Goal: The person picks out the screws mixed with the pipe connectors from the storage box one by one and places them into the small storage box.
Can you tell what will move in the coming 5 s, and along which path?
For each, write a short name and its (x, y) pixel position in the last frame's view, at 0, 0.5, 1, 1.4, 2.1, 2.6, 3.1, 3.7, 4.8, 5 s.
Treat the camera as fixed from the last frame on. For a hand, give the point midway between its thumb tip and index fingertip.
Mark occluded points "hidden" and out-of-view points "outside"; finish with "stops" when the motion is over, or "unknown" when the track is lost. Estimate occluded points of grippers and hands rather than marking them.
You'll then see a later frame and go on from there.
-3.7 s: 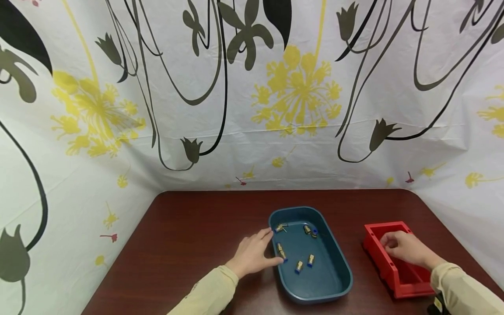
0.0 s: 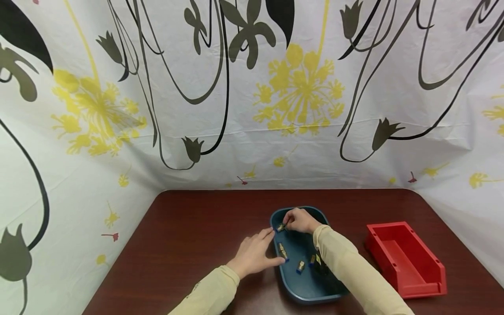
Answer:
small silver screw: (287, 228) (286, 228) (286, 228) (285, 228) (287, 227) (288, 221) (294, 214) (312, 208) (348, 206) (357, 207)
right hand: (290, 226) (289, 228) (288, 228) (288, 229) (291, 228) (294, 222) (300, 215) (317, 210) (355, 209) (363, 210)

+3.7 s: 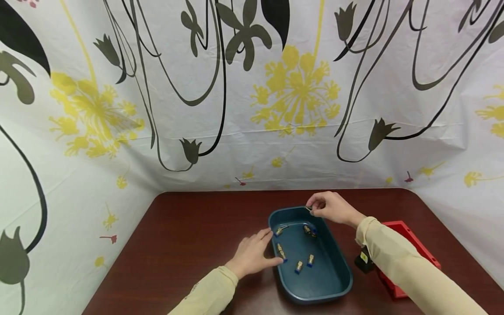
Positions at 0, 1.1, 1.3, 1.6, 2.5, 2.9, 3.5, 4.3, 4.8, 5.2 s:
small silver screw: (309, 208) (345, 206) (354, 207) (366, 211) (383, 227) (385, 235) (384, 244) hidden hidden hidden
right hand: (314, 210) (352, 209) (360, 210) (372, 213) (389, 229) (390, 236) (386, 246) (386, 253) (387, 254) (387, 250)

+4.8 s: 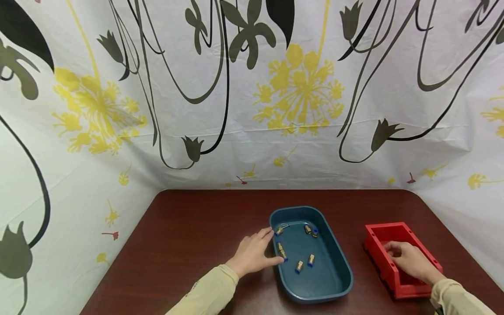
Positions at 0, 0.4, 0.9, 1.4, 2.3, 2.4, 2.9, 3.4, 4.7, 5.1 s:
right hand: (388, 255) (389, 251) (387, 227) (354, 207) (300, 217) (298, 218) (289, 224) (289, 226) (290, 231) (289, 232)

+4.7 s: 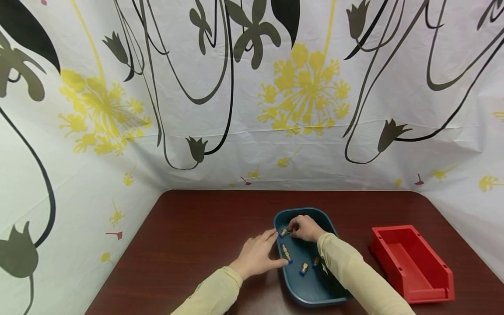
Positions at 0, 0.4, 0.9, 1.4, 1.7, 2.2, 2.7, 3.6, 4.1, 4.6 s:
small silver screw: (290, 230) (289, 230) (290, 230) (291, 226) (292, 221) (296, 215) (306, 212) (347, 213) (370, 218) (387, 226)
right hand: (294, 233) (294, 233) (294, 234) (297, 226) (297, 222) (302, 216) (312, 214) (354, 215) (377, 221) (394, 230)

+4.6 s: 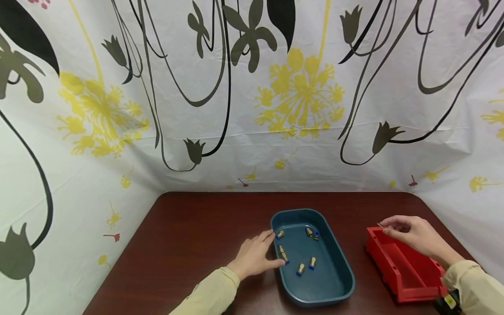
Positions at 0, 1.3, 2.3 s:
right hand: (388, 230) (389, 252) unknown

